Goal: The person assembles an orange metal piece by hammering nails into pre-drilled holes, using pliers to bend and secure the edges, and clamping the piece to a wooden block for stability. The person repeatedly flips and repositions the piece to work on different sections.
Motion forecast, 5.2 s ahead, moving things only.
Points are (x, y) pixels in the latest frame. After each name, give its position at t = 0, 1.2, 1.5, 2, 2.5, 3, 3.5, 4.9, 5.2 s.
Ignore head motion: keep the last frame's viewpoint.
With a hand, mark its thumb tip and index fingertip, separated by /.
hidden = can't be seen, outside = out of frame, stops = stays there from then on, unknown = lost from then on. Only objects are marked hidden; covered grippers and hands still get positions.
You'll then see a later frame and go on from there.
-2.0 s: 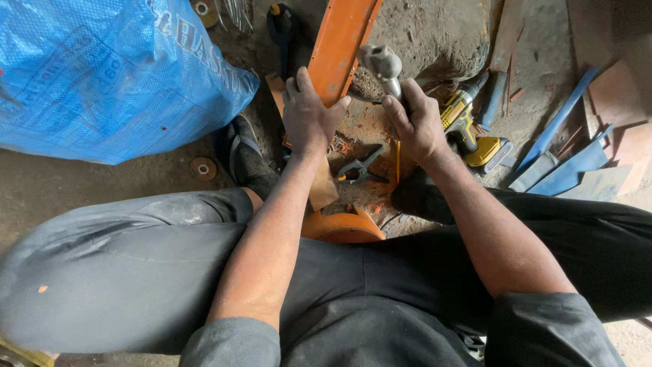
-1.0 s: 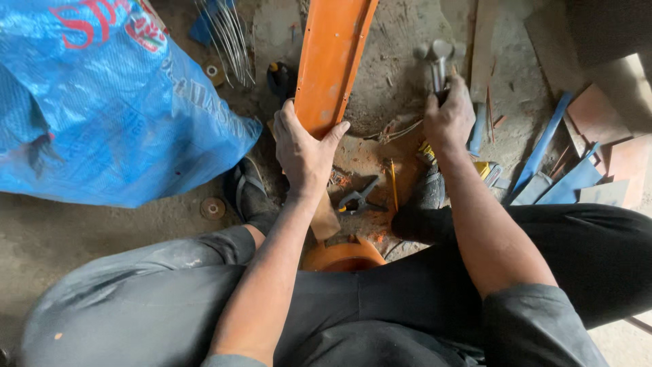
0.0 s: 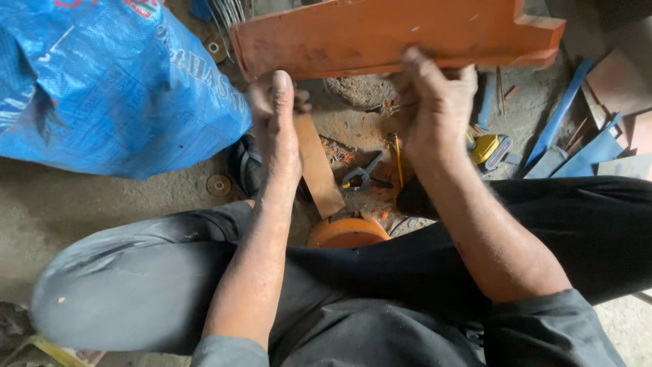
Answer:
orange sheath body with rivets: (397, 36) (128, 56) (155, 55) (322, 124) (314, 111) (326, 114) hidden (409, 105) (407, 114)
flat orange notched cover panel: (316, 163) (312, 138) (335, 93) (398, 190) (368, 126) (374, 117) (357, 106) (440, 114) (437, 121)
left hand: (279, 75)/(268, 68) (101, 75)/(165, 24) (70, 60)/(198, 29) (310, 75)/(366, 69) (340, 97)/(358, 83) (329, 108)/(371, 74) (350, 100)/(385, 81) (401, 178)/(352, 103) (395, 174)/(360, 112)
right hand: (409, 56)/(423, 43) (316, 135)/(313, 127) (353, 108)/(345, 88) (388, 169)/(413, 169) (402, 139)/(409, 107) (400, 131)/(401, 103) (386, 124)/(397, 107) (420, 115)/(433, 100) (412, 127)/(425, 99)

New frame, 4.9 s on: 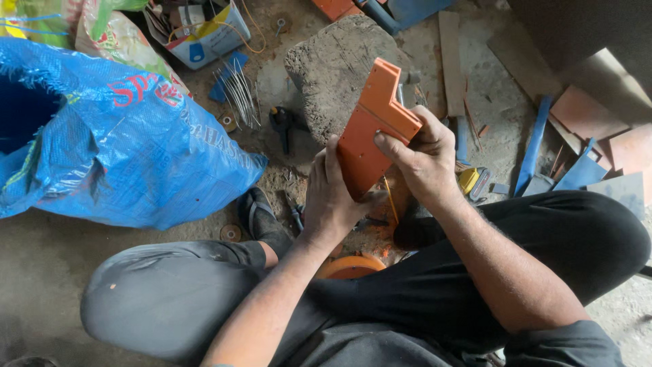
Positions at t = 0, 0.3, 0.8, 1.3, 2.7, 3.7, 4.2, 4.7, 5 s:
orange sheath body with rivets: (372, 133) (373, 140) (377, 142) (375, 143) (383, 154) (386, 155) (362, 147) (247, 137) (276, 146)
left hand: (382, 194)/(329, 137) (377, 192)/(338, 143) (385, 197)/(339, 143) (387, 200)/(339, 144) (386, 197)/(340, 148) (387, 195)/(347, 151) (343, 164)/(345, 158) (238, 143)/(240, 144) (258, 139)/(263, 143)
right hand: (378, 138)/(386, 126) (374, 147)/(381, 126) (363, 161)/(362, 120) (367, 169)/(370, 118) (377, 155)/(374, 120) (386, 158)/(383, 114) (362, 145)/(355, 126) (349, 154)/(346, 140) (380, 217)/(364, 189)

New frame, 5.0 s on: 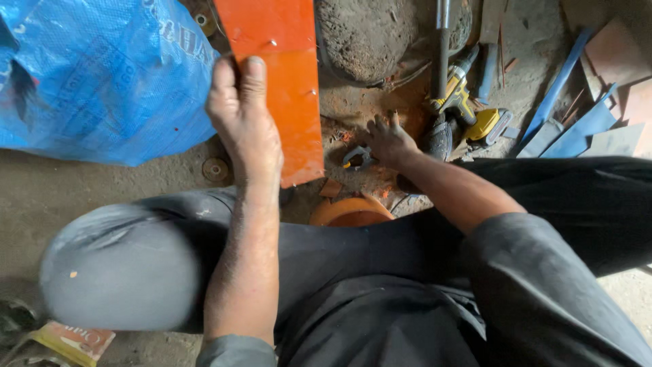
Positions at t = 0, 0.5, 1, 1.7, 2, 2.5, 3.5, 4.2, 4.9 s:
orange sheath body with rivets: (280, 71) (302, 58) (326, 70) (356, 80) (360, 89) (358, 88) (359, 83) (361, 61) (386, 87)
grey spring clamp with yellow tips: (359, 157) (362, 149) (406, 104) (408, 91) (406, 85) (410, 81) (276, 9) (251, 27) (297, 105)
left hand: (255, 58)/(261, 65) (282, 48)/(288, 48) (306, 57)/(312, 58) (343, 79)/(338, 76) (349, 84)/(344, 81) (341, 77)/(342, 76) (299, 84)/(308, 76) (295, 99)/(304, 88) (389, 141)/(353, 55)
right hand: (375, 164)/(361, 132) (364, 162)/(364, 132) (398, 149)/(393, 106) (417, 130)/(409, 89) (419, 127)/(407, 87) (451, 80)/(453, 38) (477, 84)/(465, 70) (414, 77)/(399, 72) (390, 122)/(387, 98)

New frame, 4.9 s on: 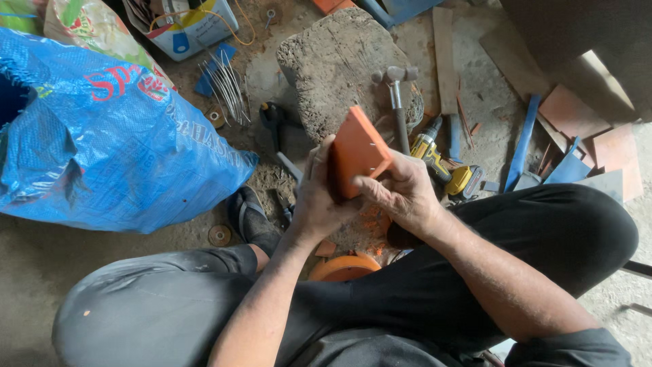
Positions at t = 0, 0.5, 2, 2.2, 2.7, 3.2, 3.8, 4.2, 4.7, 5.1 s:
orange sheath body with rivets: (357, 155) (366, 171) (365, 162) (361, 154) (361, 165) (355, 173) (363, 179) (364, 181) (200, 122) (151, 147)
grey spring clamp with yellow tips: (291, 173) hidden (318, 185) (303, 197) (319, 227) (331, 236) (330, 242) (331, 248) (257, 208) (223, 211)
left hand: (369, 196)/(331, 134) (383, 220)/(352, 147) (380, 201)/(351, 143) (380, 191)/(337, 143) (345, 172)/(349, 155) (339, 175)/(347, 162) (346, 182)/(355, 166) (349, 183)/(355, 170) (208, 145)/(204, 137) (169, 170)/(171, 169)
right hand: (359, 180)/(357, 163) (369, 193)/(375, 114) (348, 190)/(369, 130) (354, 170)/(357, 150) (370, 154)/(367, 137) (404, 143)/(375, 137) (413, 139)/(391, 131) (412, 135)/(390, 128) (366, 157)/(364, 161) (329, 194)/(330, 188)

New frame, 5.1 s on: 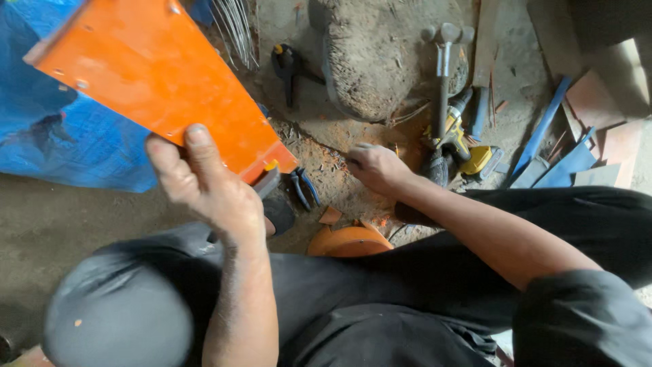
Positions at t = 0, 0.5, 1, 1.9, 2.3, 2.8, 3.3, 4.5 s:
orange sheath body with rivets: (173, 92) (240, 82) (263, 80) (351, 131) (359, 131) (354, 129) (376, 136) (316, 95)
grey spring clamp with yellow tips: (260, 190) (267, 170) (281, 187) (307, 213) (305, 208) (301, 202) (310, 206) (357, 217)
dark spring clamp with yellow tips: (286, 66) (309, 80) (335, 97) (429, 146) (429, 147) (425, 148) (418, 163) (333, 6)
left hand: (196, 129)/(195, 126) (233, 113)/(237, 113) (252, 109)/(259, 113) (340, 118)/(343, 112) (345, 121)/(349, 116) (341, 122)/(346, 114) (358, 137)/(361, 127) (309, 114)/(325, 80)
right hand: (349, 166)/(349, 159) (273, 113)/(283, 95) (314, 80)/(296, 82) (434, 182)/(428, 113) (435, 176)/(429, 113) (435, 180)/(434, 117) (426, 189)/(436, 131) (401, 168)/(378, 156)

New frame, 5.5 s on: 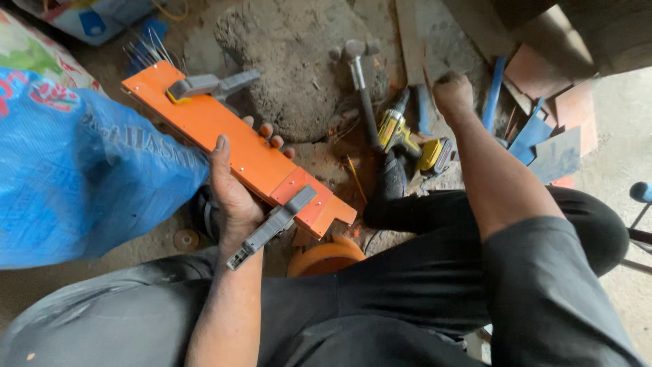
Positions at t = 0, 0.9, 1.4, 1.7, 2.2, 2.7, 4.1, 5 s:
orange sheath body with rivets: (239, 151) (260, 155) (261, 132) (210, 103) (199, 109) (192, 107) (241, 120) (245, 119)
grey spring clamp with yellow tips: (273, 226) (243, 190) (244, 160) (217, 148) (197, 157) (209, 164) (261, 180) (267, 176)
dark spring clamp with yellow tips: (212, 87) (219, 104) (221, 75) (165, 40) (143, 34) (101, 35) (202, 41) (206, 46)
machete with blue handle: (413, 56) (428, 29) (509, 135) (431, 255) (433, 252) (418, 242) (333, 271) (333, 248)
left hand: (219, 142)/(249, 123) (207, 123)/(252, 125) (192, 95)/(244, 100) (151, 65)/(202, 69) (139, 74)/(185, 72) (129, 81)/(168, 57) (221, 94)/(240, 79) (235, 103)/(248, 89)
right hand: (439, 82)/(438, 80) (422, 78)/(428, 78) (501, 226)/(520, 191) (521, 296)/(535, 279) (532, 299)/(537, 270) (521, 308)/(521, 273) (395, 299)/(399, 269) (344, 235)/(355, 209)

